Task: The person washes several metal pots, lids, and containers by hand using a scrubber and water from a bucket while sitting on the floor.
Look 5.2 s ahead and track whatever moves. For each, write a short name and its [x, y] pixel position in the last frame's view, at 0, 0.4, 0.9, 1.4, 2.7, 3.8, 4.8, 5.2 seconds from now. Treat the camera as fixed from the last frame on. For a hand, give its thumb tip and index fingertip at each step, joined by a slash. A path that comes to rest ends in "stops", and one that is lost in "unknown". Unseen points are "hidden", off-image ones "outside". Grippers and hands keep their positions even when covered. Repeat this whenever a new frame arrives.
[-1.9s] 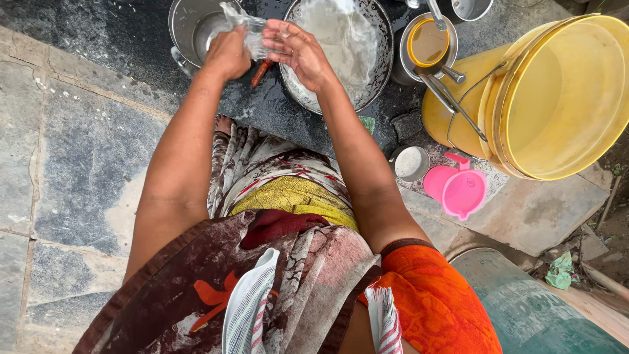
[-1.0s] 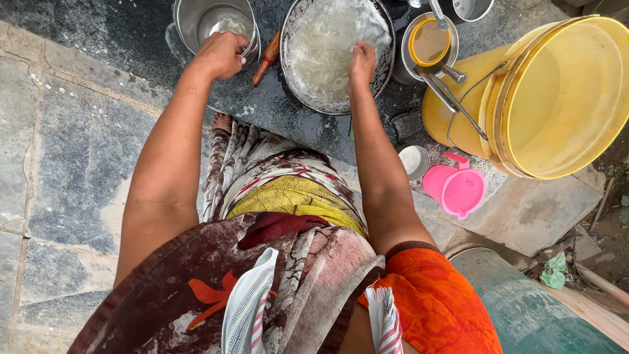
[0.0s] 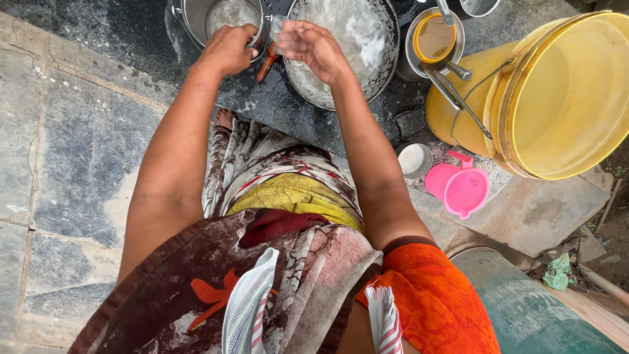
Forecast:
steel pail with wire handle: [224, 20] [234, 24] [228, 19] [243, 17] [239, 18] [339, 51] [221, 35] [209, 36]
left hand: [248, 58]/[255, 38] [236, 61]/[249, 47] [267, 37]/[262, 25] [252, 70]/[257, 57] [243, 72]/[254, 67] [290, 3]/[289, 14] [182, 27]/[180, 29] [167, 40]/[166, 42]
right hand: [306, 32]/[294, 29] [372, 45]/[368, 47] [338, 33]/[332, 25] [299, 36]/[286, 36] [331, 77]/[324, 64] [345, 40]/[339, 27] [365, 52]/[373, 47] [298, 40]/[286, 33]

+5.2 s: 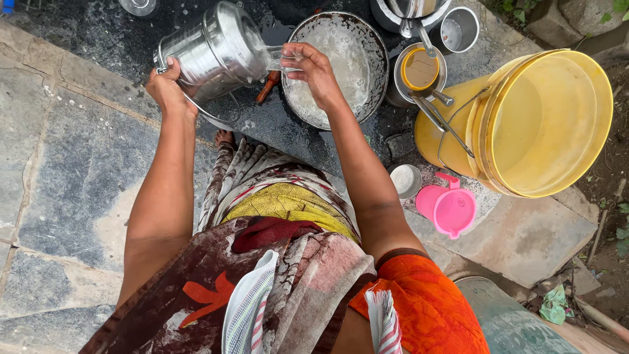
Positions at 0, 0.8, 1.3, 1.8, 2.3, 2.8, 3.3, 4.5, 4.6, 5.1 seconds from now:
steel pail with wire handle: [212, 51] [225, 69] [238, 77] [201, 48] [252, 51] [220, 9] [224, 8] [411, 102] [464, 110] [518, 111]
left hand: [173, 53]/[172, 56] [245, 108]/[238, 105] [241, 114]/[243, 115] [207, 96]/[211, 87] [241, 98]/[235, 105] outside outside [341, 113]/[351, 135] [339, 95]/[363, 129] [303, 58]/[322, 25]
right hand: [296, 56]/[285, 50] [298, 71]/[286, 70] [307, 56]/[295, 58] [325, 76]/[315, 68] [325, 76]/[315, 70] [336, 94]/[327, 87] [348, 107]/[339, 100] [416, 153]/[420, 156] [456, 155]/[461, 167] [544, 126]/[545, 134]

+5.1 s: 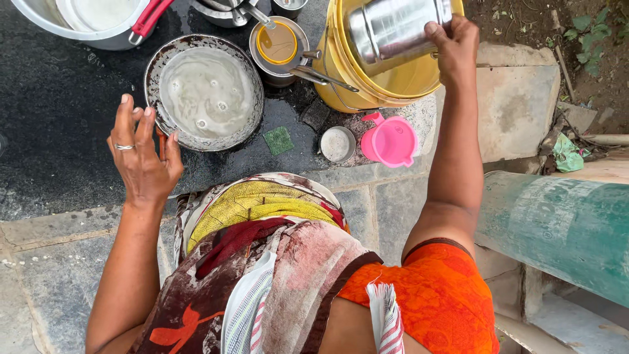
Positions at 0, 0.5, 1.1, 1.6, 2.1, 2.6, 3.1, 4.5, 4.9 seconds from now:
steel pail with wire handle: [398, 27] [381, 41] [379, 56] [377, 46] [368, 30] [391, 32] [428, 4] [170, 78] [34, 156]
left hand: [173, 136]/[151, 109] [157, 148]/[133, 120] [145, 179]/[123, 154] [138, 240]/[112, 224] [138, 236]/[112, 222] [123, 236]/[102, 223] [154, 146]/[156, 144] [129, 129]/[172, 110] [39, 197]/[58, 158]
right hand: [429, 22]/[437, 26] [398, 15]/[408, 19] [347, 87]/[347, 82] [338, 68]/[341, 60] [345, 63]/[348, 57] [429, 3]/[433, 9] outside [248, 39]/[214, 42] [97, 90]/[79, 97]

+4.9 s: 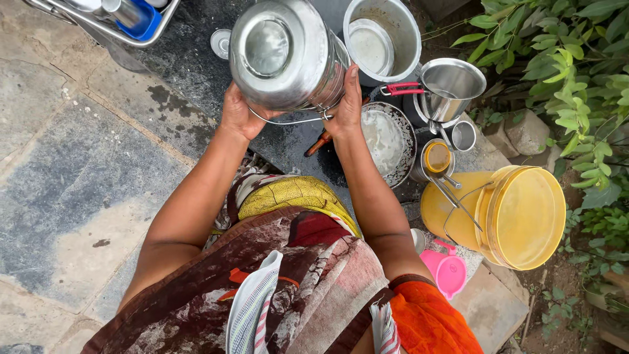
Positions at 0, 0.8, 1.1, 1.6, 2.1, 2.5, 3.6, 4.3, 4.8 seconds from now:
steel pail with wire handle: [289, 57] outside outside outside outside outside hidden hidden hidden
large aluminium pot: [381, 39] [381, 39] [381, 39] [381, 39] [381, 39] [381, 39] [339, 83] [284, 135] [284, 135]
flat round aluminium lid: [371, 46] [371, 46] [371, 46] [371, 46] [371, 46] [371, 46] [371, 46] [292, 143] [293, 145]
left hand: [241, 70]/[271, 63] outside outside outside outside [307, 84]/[314, 40] [299, 115]/[307, 115] [291, 154]/[298, 129] [294, 145]/[300, 109]
right hand: [357, 70]/[331, 58] outside outside outside [315, 98]/[313, 95] [342, 161]/[342, 156] [358, 264]/[364, 257] [307, 188]/[327, 175] [309, 196]/[332, 179]

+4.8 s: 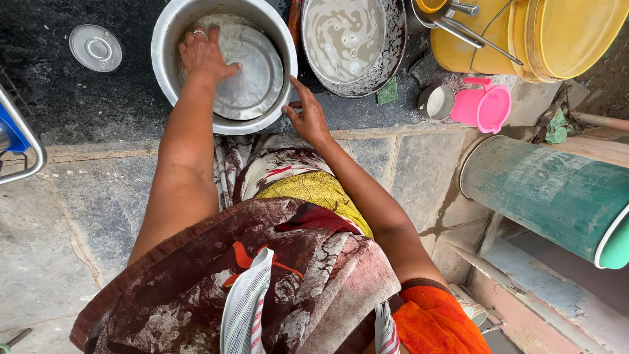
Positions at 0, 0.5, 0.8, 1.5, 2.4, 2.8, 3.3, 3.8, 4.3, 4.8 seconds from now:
flat round aluminium lid: [236, 71] [244, 80] [247, 87] [250, 99] [206, 55] [107, 109] [130, 96] stops
left hand: [239, 69]/[212, 25] [247, 64]/[218, 37] [247, 71]/[219, 41] [246, 97]/[234, 88] [187, 81]/[189, 71] [122, 104]/[115, 79] [155, 87]/[144, 82] [200, 111]/[168, 95] stops
right hand: [285, 109]/[292, 75] [287, 115]/[295, 84] [293, 112]/[298, 82] [282, 97]/[294, 54] [255, 72]/[250, 34] [267, 94]/[259, 65] [244, 90]/[224, 82] [233, 102]/[219, 90] [239, 88]/[217, 76] [240, 87]/[226, 78]

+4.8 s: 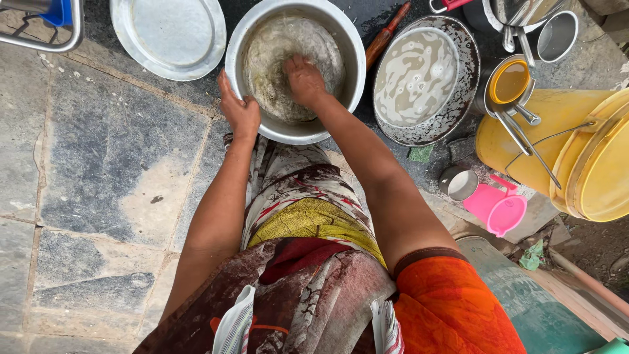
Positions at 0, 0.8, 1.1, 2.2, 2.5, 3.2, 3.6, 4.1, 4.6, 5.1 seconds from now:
left hand: [247, 100]/[223, 68] [257, 107]/[225, 74] [258, 110]/[232, 73] [259, 104]/[227, 74] [258, 103]/[229, 70] [254, 102]/[226, 68] [255, 102]/[232, 69] [258, 106]/[228, 77] [260, 102]/[243, 61] [248, 94]/[233, 56]
right hand: [296, 89]/[286, 70] [307, 70]/[306, 64] [249, 64]/[240, 66] [275, 54]/[262, 23] [276, 70]/[254, 45] [276, 71]/[256, 44] [275, 80]/[256, 49] [290, 48]/[289, 17] [298, 38]/[291, 31] [266, 120]/[256, 109]

